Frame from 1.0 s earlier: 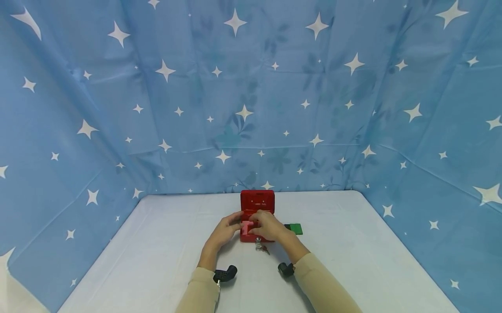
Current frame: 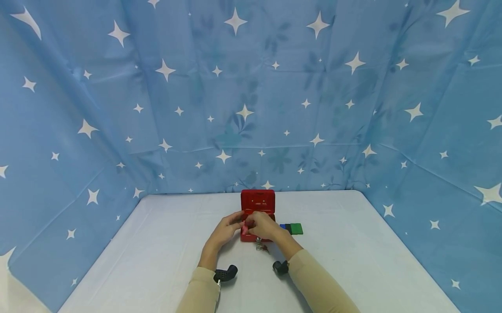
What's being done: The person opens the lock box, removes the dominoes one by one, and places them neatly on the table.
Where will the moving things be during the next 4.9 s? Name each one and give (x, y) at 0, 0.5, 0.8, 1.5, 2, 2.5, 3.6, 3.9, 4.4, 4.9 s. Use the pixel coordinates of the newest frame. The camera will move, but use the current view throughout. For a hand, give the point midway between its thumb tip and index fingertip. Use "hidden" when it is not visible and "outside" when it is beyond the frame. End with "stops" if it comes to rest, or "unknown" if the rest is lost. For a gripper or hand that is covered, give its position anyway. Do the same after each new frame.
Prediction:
pink domino: (246, 230) (246, 229) (248, 228) (250, 229) (250, 229) (250, 229) (249, 227) (249, 225) (251, 222) (256, 219)
right hand: (249, 230) (250, 230) (250, 230) (253, 231) (253, 231) (253, 231) (251, 228) (251, 226) (252, 223) (257, 220)

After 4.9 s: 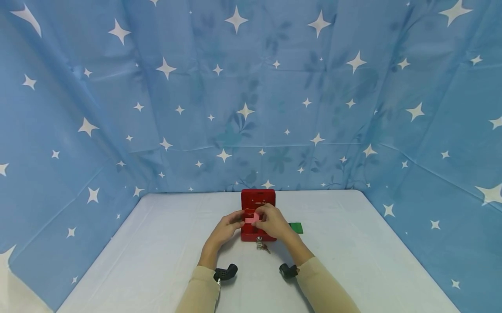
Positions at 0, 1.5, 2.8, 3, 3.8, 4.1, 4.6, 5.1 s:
pink domino: (256, 218) (266, 217) (272, 216) (273, 216) (276, 215) (277, 215) (279, 217) (282, 217)
right hand: (257, 219) (268, 217) (273, 217) (274, 217) (277, 217) (278, 217) (281, 218) (284, 218)

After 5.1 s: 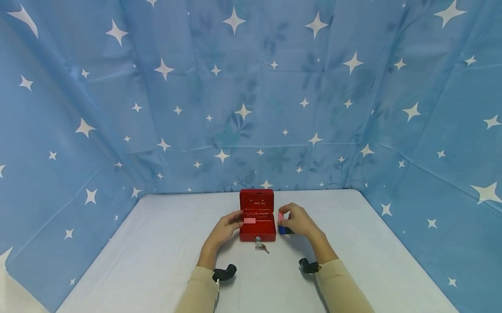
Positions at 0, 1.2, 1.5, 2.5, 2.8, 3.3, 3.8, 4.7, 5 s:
pink domino: (281, 217) (288, 220) (289, 220) (293, 220) (294, 221) (296, 222) (298, 223) (302, 225) (303, 226)
right hand: (282, 218) (290, 221) (291, 221) (295, 221) (296, 223) (297, 224) (299, 225) (303, 227) (305, 228)

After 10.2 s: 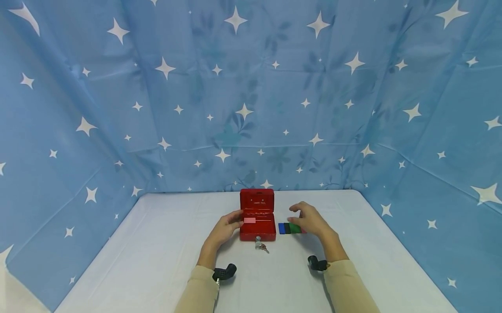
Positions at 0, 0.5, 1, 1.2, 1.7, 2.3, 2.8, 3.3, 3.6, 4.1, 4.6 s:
right hand: (293, 216) (288, 215) (282, 216) (280, 217) (275, 218) (269, 218) (265, 217) (261, 221) (260, 223) stops

